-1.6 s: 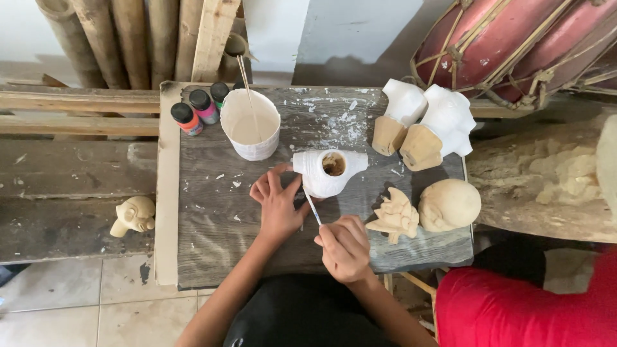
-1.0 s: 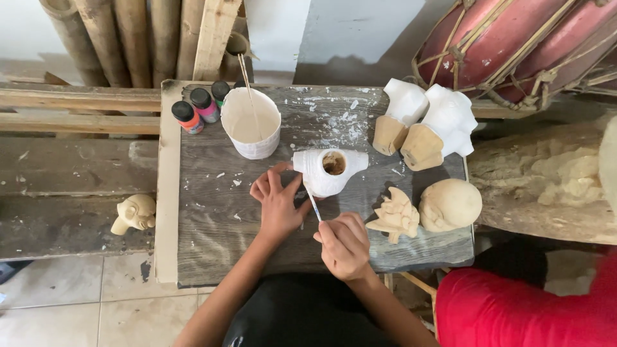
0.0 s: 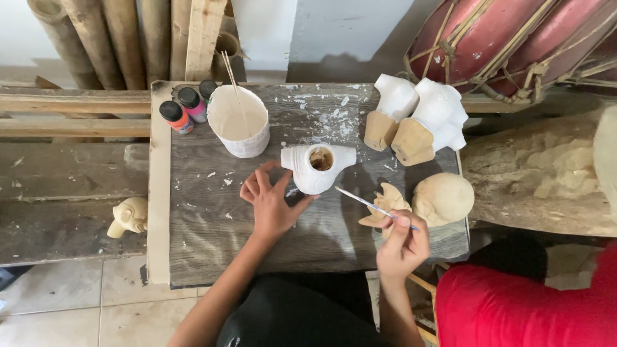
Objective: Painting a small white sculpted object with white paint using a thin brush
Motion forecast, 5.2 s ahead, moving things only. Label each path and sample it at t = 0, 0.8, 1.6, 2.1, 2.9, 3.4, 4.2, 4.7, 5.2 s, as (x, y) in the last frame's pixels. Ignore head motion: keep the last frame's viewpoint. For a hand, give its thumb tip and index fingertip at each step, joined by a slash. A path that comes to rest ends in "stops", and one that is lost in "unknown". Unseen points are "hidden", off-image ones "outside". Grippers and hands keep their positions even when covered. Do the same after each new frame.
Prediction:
thin blue and white paintbrush: (372, 206) (390, 205) (390, 201) (388, 193) (380, 189) (376, 195) (360, 199) (359, 202) (350, 199)
left hand: (314, 198)/(292, 170) (320, 199)/(294, 171) (313, 205)/(306, 167) (320, 203)/(301, 161) (314, 203)/(303, 160) (323, 206)/(294, 165) (300, 192)/(293, 166) (306, 194)/(287, 173) (305, 195)/(289, 162)
right hand: (407, 217)/(391, 216) (422, 215)/(407, 214) (416, 203)/(400, 204) (413, 195)/(397, 195) (409, 193)/(393, 193) (399, 200)/(385, 200) (384, 204)/(371, 205) (383, 205)/(370, 206) (381, 199)/(367, 200)

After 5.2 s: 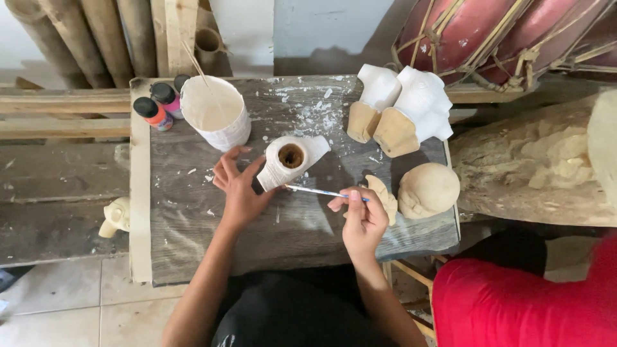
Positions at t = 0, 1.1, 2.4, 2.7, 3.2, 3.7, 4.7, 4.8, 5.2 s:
thin blue and white paintbrush: (325, 193) (337, 187) (215, 93) (220, 90) (228, 85) (234, 81) (333, 134) (343, 151) (338, 187)
left hand: (283, 190)/(265, 158) (279, 190)/(267, 157) (210, 168)/(201, 145) (205, 171)/(196, 152) (216, 177)/(211, 158) (209, 179)/(198, 154) (277, 221)/(225, 162) (282, 225)/(228, 164) (284, 217)/(238, 166)
right hand: (356, 193)/(342, 194) (367, 188)/(352, 190) (226, 79)/(228, 84) (196, 109)/(204, 111) (206, 110)/(216, 112) (248, 41)/(245, 60) (372, 107)/(362, 122) (382, 126)/(371, 140) (374, 176)/(363, 184)

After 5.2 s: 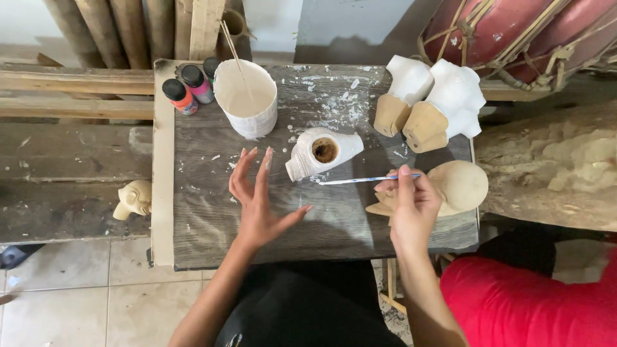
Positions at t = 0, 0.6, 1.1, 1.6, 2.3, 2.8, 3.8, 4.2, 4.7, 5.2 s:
thin blue and white paintbrush: (367, 179) (356, 182) (339, 189) (336, 193) (337, 189) (349, 188) (343, 189) (344, 188) (349, 188) (358, 182)
left hand: (312, 207)/(270, 153) (312, 205)/(275, 156) (313, 204)/(277, 156) (313, 205)/(278, 157) (312, 203)/(276, 156) (311, 202)/(278, 156) (312, 203)/(279, 157) (315, 194)/(283, 153) (314, 179)/(290, 153) (310, 176)/(289, 151)
right hand: (406, 169)/(394, 177) (388, 185)/(374, 187) (359, 193)/(349, 193) (354, 201)/(347, 198) (357, 197)/(348, 195) (371, 196)/(362, 194) (366, 195)/(356, 195) (367, 192)/(355, 194) (373, 193)/(361, 194) (382, 185)/(370, 189)

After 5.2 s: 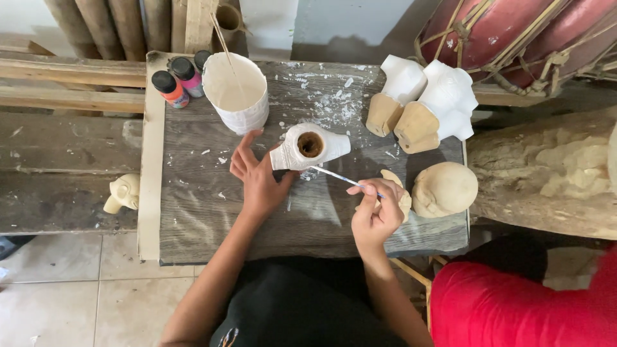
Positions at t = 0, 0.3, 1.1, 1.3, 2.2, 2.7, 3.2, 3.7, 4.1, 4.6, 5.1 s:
thin blue and white paintbrush: (346, 179) (343, 179) (350, 175) (365, 174) (355, 178) (358, 176) (348, 182) (340, 186) (348, 182) stops
right hand: (370, 184)/(359, 187) (371, 182)/(357, 187) (380, 176)/(366, 181) (390, 180)/(375, 182) (376, 182)/(363, 184) (387, 180)/(371, 182) (373, 187)/(360, 190) (363, 192)/(352, 195) (371, 187)/(357, 189) (371, 189)/(359, 192) (377, 183)/(362, 187)

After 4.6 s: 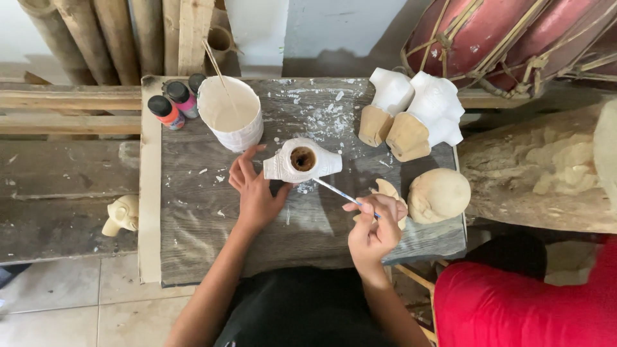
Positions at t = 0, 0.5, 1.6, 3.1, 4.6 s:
thin blue and white paintbrush: (344, 196) (348, 193) (343, 193) (327, 133) (260, 70)
left hand: (293, 187)/(279, 166) (292, 187)/(280, 165) (292, 189)/(279, 167) (289, 195)/(261, 159) (291, 200)/(254, 161)
right hand: (367, 201)/(355, 204) (373, 194)/(359, 199) (369, 195)/(354, 201) (369, 127)/(354, 126) (273, 37)/(277, 58)

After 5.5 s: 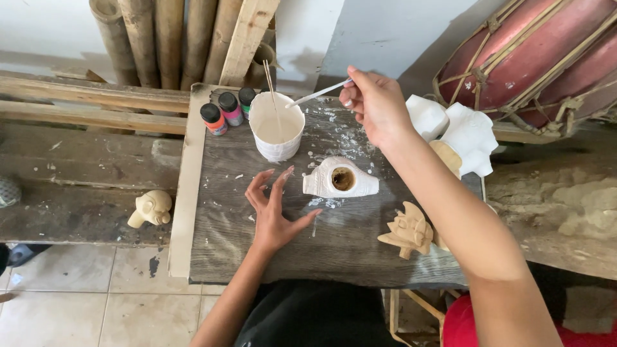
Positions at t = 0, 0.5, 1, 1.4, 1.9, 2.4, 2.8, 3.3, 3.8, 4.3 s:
thin blue and white paintbrush: (320, 93) (375, 163) (389, 203) (369, 206) (365, 212) (382, 211) (387, 210) (373, 209) (397, 201) (390, 205)
right hand: (349, 69)/(347, 84) (399, 128)/(397, 146) (431, 191)/(417, 201) (402, 209)/(390, 214) (387, 215)/(377, 220) (409, 214)/(394, 220) (414, 214)/(399, 221) (400, 211)/(387, 218) (421, 201)/(406, 207) (411, 205)/(400, 211)

